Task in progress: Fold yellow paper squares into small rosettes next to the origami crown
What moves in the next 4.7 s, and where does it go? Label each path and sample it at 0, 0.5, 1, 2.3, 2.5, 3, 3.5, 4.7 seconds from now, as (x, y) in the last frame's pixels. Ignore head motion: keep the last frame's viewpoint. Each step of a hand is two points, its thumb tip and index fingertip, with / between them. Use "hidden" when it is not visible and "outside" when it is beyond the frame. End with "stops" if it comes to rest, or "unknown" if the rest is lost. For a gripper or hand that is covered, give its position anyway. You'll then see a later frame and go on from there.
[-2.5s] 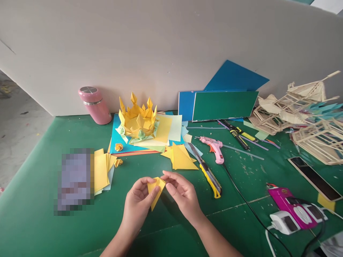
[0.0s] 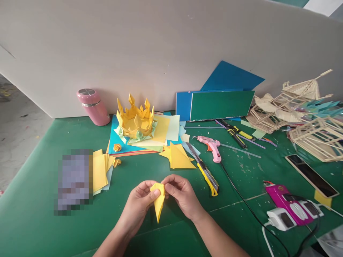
folded yellow paper piece: (158, 198) (159, 198) (158, 197) (155, 195) (155, 200) (154, 187) (154, 188) (158, 191)
left hand: (162, 189)/(159, 188) (163, 188)/(159, 189) (162, 189)/(160, 183) (161, 185)/(161, 186) (162, 188)/(161, 187) (155, 182)/(147, 178) (155, 182)/(153, 186) (161, 186)/(154, 183)
right hand: (164, 186)/(162, 186) (166, 185)/(163, 188) (162, 188)/(162, 189) (163, 185)/(168, 196) (164, 184)/(171, 196) (157, 194)/(162, 191) (161, 189)/(161, 193) (163, 188)/(165, 191)

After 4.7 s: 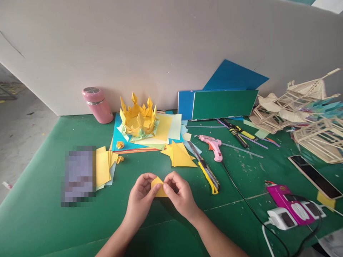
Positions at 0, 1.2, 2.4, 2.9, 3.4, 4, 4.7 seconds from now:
folded yellow paper piece: (159, 188) (155, 183) (156, 182) (156, 183) (155, 183) (155, 182) (158, 184)
left hand: (162, 182)/(156, 180) (152, 177)/(151, 177) (157, 181)/(157, 176) (160, 182)/(159, 178) (160, 183)/(160, 176) (160, 185)/(161, 176) (158, 183)/(163, 180)
right hand: (164, 184)/(166, 188) (162, 190)/(165, 190) (163, 189)/(166, 190) (164, 190)/(166, 195) (163, 184)/(164, 190) (161, 184)/(162, 191) (160, 186)/(160, 192)

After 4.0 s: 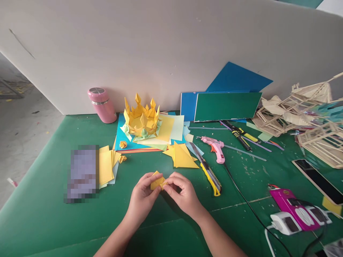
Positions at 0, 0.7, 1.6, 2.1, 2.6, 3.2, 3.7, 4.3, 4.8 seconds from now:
folded yellow paper piece: (158, 181) (160, 184) (159, 183) (158, 184) (158, 185) (156, 181) (160, 189) (163, 188) (163, 188)
left hand: (163, 185)/(163, 176) (160, 183)/(165, 180) (163, 185)/(163, 177) (163, 185)/(164, 179) (164, 185)/(164, 180) (159, 180)/(150, 173) (166, 186)/(165, 185) (165, 185)/(161, 185) (164, 185)/(160, 184)
right hand: (164, 184)/(164, 191) (162, 186)/(162, 192) (164, 182)/(166, 189) (163, 183)/(168, 189) (162, 182)/(168, 189) (162, 185)/(169, 192) (166, 185)/(173, 194) (170, 183)/(170, 191) (167, 182)/(168, 189)

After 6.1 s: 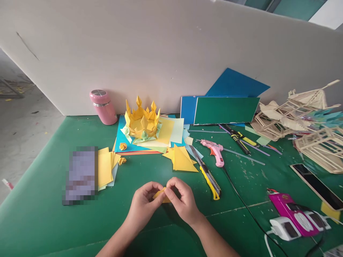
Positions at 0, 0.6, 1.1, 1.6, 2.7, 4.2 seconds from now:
folded yellow paper piece: (163, 195) (162, 190) (160, 185) stops
left hand: (168, 192)/(163, 194) (167, 190)/(161, 180) (165, 187)/(165, 189) (164, 186)/(161, 184) (161, 182)/(161, 185) (162, 183)/(162, 183)
right hand: (167, 188)/(168, 195) (170, 184)/(170, 189) (166, 188)/(164, 178) (168, 186)/(161, 181) (165, 187)/(162, 186) (165, 191)/(166, 198)

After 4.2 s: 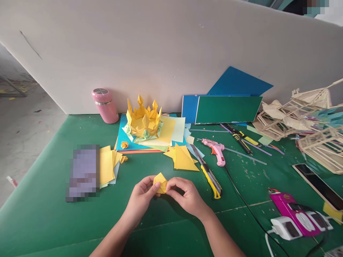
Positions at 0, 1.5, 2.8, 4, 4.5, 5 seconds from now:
left hand: (163, 181)/(163, 181) (167, 187)/(163, 181) (165, 183)/(161, 190) (164, 185)/(159, 192) (162, 181)/(160, 184) (161, 178)/(158, 179)
right hand: (166, 189)/(167, 196) (169, 187)/(164, 176) (168, 184)/(168, 188) (166, 182)/(168, 183) (168, 184)/(165, 188) (168, 180)/(166, 185)

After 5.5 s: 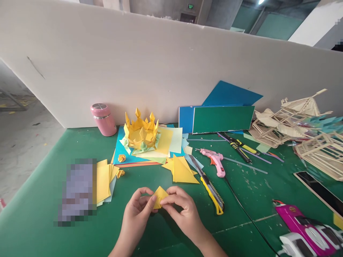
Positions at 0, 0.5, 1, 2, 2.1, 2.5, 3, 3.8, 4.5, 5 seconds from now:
folded yellow paper piece: (160, 198) (163, 194) (162, 195) (161, 193) (161, 192) (159, 193) (162, 198) (166, 205) (163, 202) (167, 207)
left hand: (159, 195)/(152, 197) (163, 205)/(162, 206) (162, 203)/(159, 204) (160, 202)/(157, 200) (160, 201)/(156, 198) (159, 198)/(157, 191) (164, 205)/(163, 194) (170, 211)/(166, 202) (165, 208)/(158, 198) (165, 209)/(155, 211)
right hand: (163, 203)/(159, 206) (167, 198)/(166, 203) (167, 200)/(168, 205) (166, 197)/(164, 199) (166, 197)/(164, 198) (164, 196)/(164, 200) (164, 199)/(166, 204) (169, 205)/(170, 204) (169, 209)/(168, 201) (170, 213)/(170, 215)

